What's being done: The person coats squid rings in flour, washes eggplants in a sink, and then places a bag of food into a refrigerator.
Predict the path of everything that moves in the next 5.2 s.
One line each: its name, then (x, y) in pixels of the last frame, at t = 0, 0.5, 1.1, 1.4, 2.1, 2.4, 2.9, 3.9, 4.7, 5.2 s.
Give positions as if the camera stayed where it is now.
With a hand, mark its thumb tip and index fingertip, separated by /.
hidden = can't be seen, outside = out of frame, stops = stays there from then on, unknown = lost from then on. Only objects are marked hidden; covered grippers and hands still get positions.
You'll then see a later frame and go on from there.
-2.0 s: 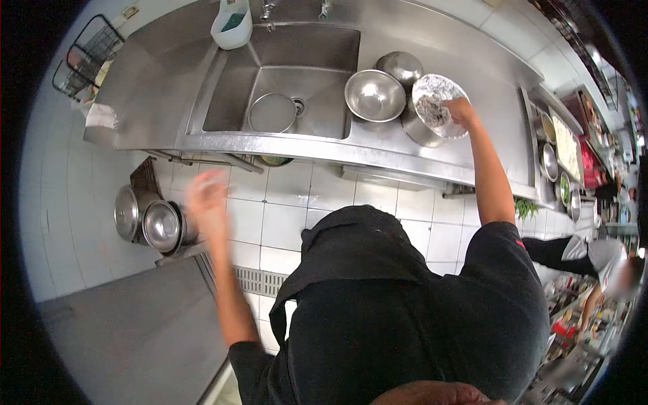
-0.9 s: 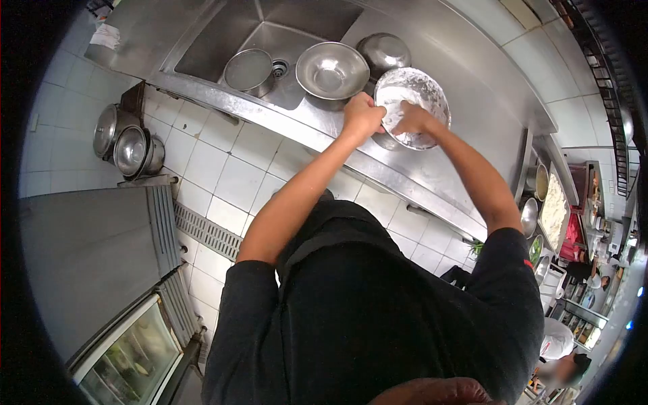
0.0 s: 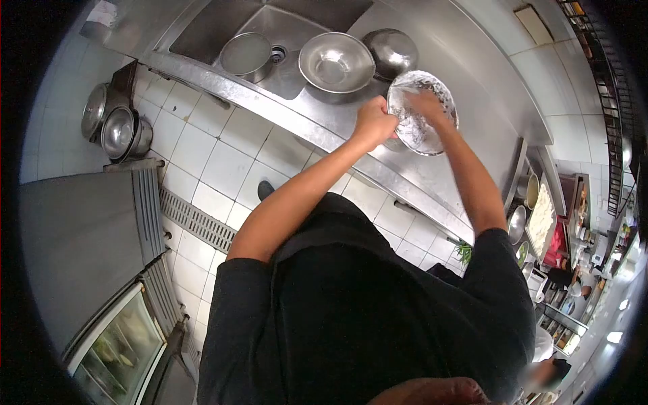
steel flour pot: (420, 112) (424, 115) (426, 113) (429, 114) (430, 115) (433, 116) (432, 115) (434, 116) (438, 117) (440, 118)
floured squid rings: (415, 113) (418, 121) (424, 112) (425, 116) (425, 115) (453, 98) (424, 113) (431, 117) (432, 126) (430, 115)
left hand: (394, 123)/(387, 117) (395, 120)/(390, 114) (402, 128)/(396, 122) (404, 126)/(398, 121) (407, 130)/(400, 124) (406, 130)/(399, 125) (406, 127)/(399, 122) (409, 129)/(404, 123) (415, 131)/(408, 125) (419, 132)/(413, 125)
right hand: (401, 97)/(411, 99) (411, 128)/(409, 105) (419, 122)/(424, 98) (423, 128)/(429, 108) (422, 108)/(423, 91) (465, 103)/(467, 82) (405, 115)/(414, 98) (429, 128)/(428, 101) (422, 133)/(431, 115) (418, 114)/(428, 101)

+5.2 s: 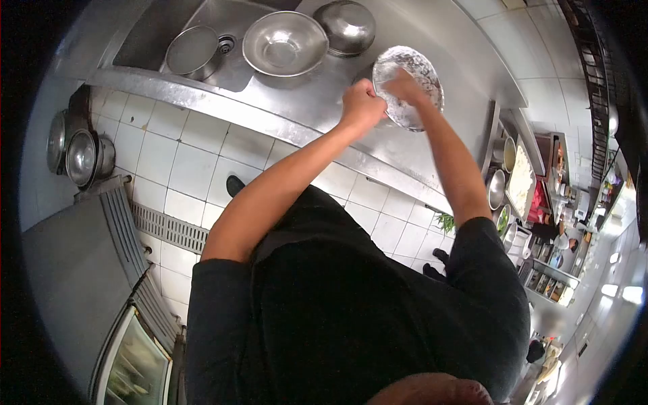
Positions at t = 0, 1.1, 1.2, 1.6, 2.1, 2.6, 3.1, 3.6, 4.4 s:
floured squid rings: (395, 86) (405, 94) (399, 87) (401, 97) (407, 97) (399, 90) (403, 89) (397, 91) (411, 97)
left hand: (384, 106)/(376, 100) (384, 106)/(376, 99) (386, 107)/(378, 100) (385, 105)/(378, 99) (388, 111)/(380, 103) (325, 97)/(323, 95) (149, 71)/(151, 72) (151, 61)/(153, 60) (142, 74)/(143, 74)
right hand: (381, 86)/(391, 71) (399, 101)/(402, 78) (390, 92)/(391, 75) (397, 112)/(394, 90) (407, 111)/(417, 87) (395, 103)/(412, 80) (392, 99)/(405, 84) (392, 102)/(404, 96) (412, 99)/(423, 85)

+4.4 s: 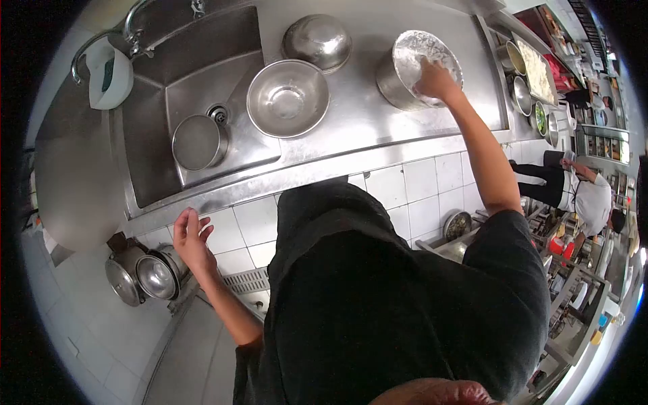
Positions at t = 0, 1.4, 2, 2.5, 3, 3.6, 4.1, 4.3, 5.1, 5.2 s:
steel flour pot: (420, 71) (430, 70) (433, 68) (437, 66) (439, 68) (439, 69) (441, 68) stops
floured squid rings: (418, 74) (424, 72) (431, 66) (435, 63) (432, 64) (432, 69) (438, 62) (435, 65) (438, 60) (433, 63)
left hand: (192, 212)/(190, 209) (203, 188)/(202, 185) (199, 194)/(197, 190) (199, 196)/(198, 192) (205, 195)/(202, 190) (203, 194)/(200, 190) (222, 176)/(219, 173) (224, 174)/(222, 171) (252, 148)/(246, 149) (257, 143)/(251, 144)
right hand: (420, 76)/(421, 56) (424, 81)/(425, 64) (431, 68)/(433, 52) (436, 69)/(436, 51) (429, 64)/(426, 52) (433, 76)/(436, 61) (437, 59)/(437, 47) (435, 65)/(432, 52) (438, 69)/(441, 50) (425, 74)/(427, 58)

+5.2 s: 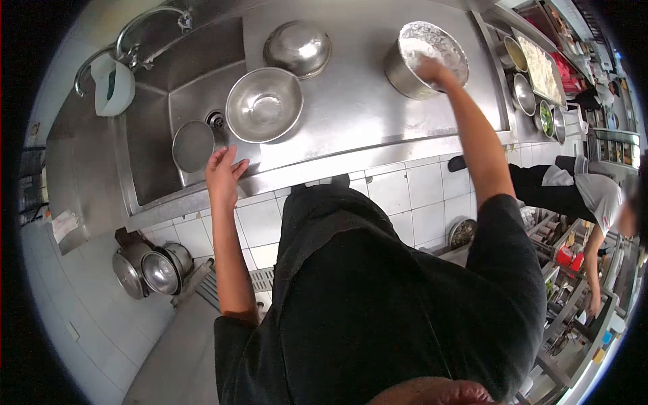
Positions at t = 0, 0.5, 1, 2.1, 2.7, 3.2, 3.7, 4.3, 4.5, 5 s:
steel flour pot: (427, 61) (425, 61) (425, 61) (435, 75) stops
shallow steel bowl: (264, 105) (265, 105) (285, 114) (367, 108) (360, 114) stops
floured squid rings: (421, 62) (414, 60) (421, 64) (362, 115) stops
left hand: (232, 148)/(230, 149) (239, 139)/(235, 140) (265, 144)/(258, 145) (343, 127)/(337, 126) (337, 135)/(330, 136) (340, 134)/(333, 134) stops
right hand: (412, 73)/(415, 57) (408, 70)/(408, 54) (430, 64)/(428, 56) (403, 67)/(398, 56) (424, 75)/(420, 67) (414, 63)/(409, 56) (426, 64)/(417, 53) (405, 85)/(402, 84) (418, 96)/(418, 94) (445, 74)/(440, 63)

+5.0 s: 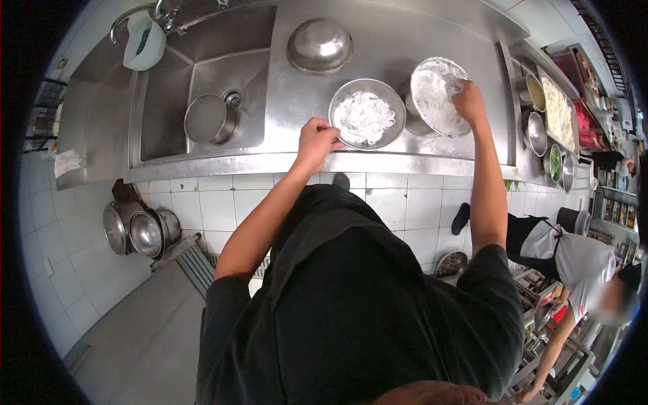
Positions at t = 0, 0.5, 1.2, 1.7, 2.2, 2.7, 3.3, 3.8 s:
steel flour pot: (440, 97) (440, 97) (454, 97) (454, 100) (456, 102) (460, 107) (464, 116) (465, 117)
left hand: (338, 131)/(333, 125) (335, 130)/(327, 120) (417, 87)/(413, 79) (418, 89)/(415, 80) (419, 92)/(415, 83) (422, 99)/(418, 89) (427, 109)/(422, 98) (429, 111)/(423, 99)
right hand: (456, 93)/(454, 83) (429, 81)/(429, 68) (418, 109)/(417, 104) (460, 82)/(459, 74) (441, 119)/(436, 107) (463, 90)/(460, 84) (438, 117)/(431, 109) (482, 95)/(485, 83)

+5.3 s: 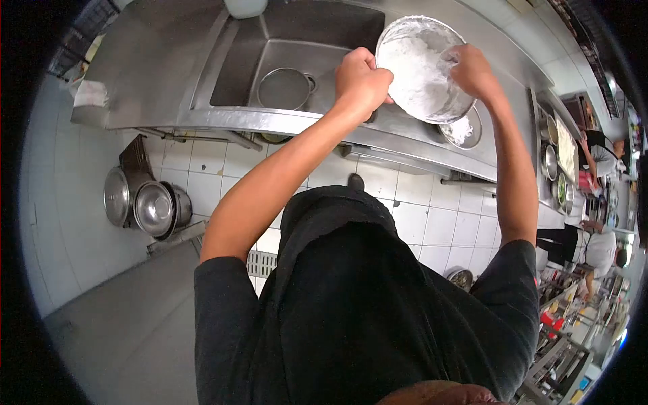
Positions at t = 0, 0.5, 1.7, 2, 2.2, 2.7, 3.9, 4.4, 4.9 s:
steel flour pot: (426, 70) (386, 63) (206, 240) (204, 238) (203, 235) (202, 240) (199, 240) (277, 326) (437, 335)
shallow steel bowl: (461, 127) (461, 127) (461, 127) (461, 127) (461, 127) (461, 127) (463, 136) (399, 160) (312, 197)
floured squid rings: (459, 130) (459, 130) (459, 130) (459, 130) (459, 130) (459, 130) (457, 137) (397, 161) (317, 196)
left hand: (385, 78)/(376, 74) (348, 78)/(339, 76) (228, 274)/(224, 282) (225, 270)/(221, 278) (221, 270)/(217, 277) (219, 276)/(218, 280) (208, 270)/(208, 269) (301, 333)/(302, 337) (452, 325)/(455, 326)
right hand: (455, 65)/(447, 51) (405, 56)/(399, 44) (287, 9)/(288, 15) (292, 14)/(298, 16) (287, 0)/(288, 4) outside (478, 153)/(489, 155) (451, 98)/(447, 93) (358, 199)/(357, 196)

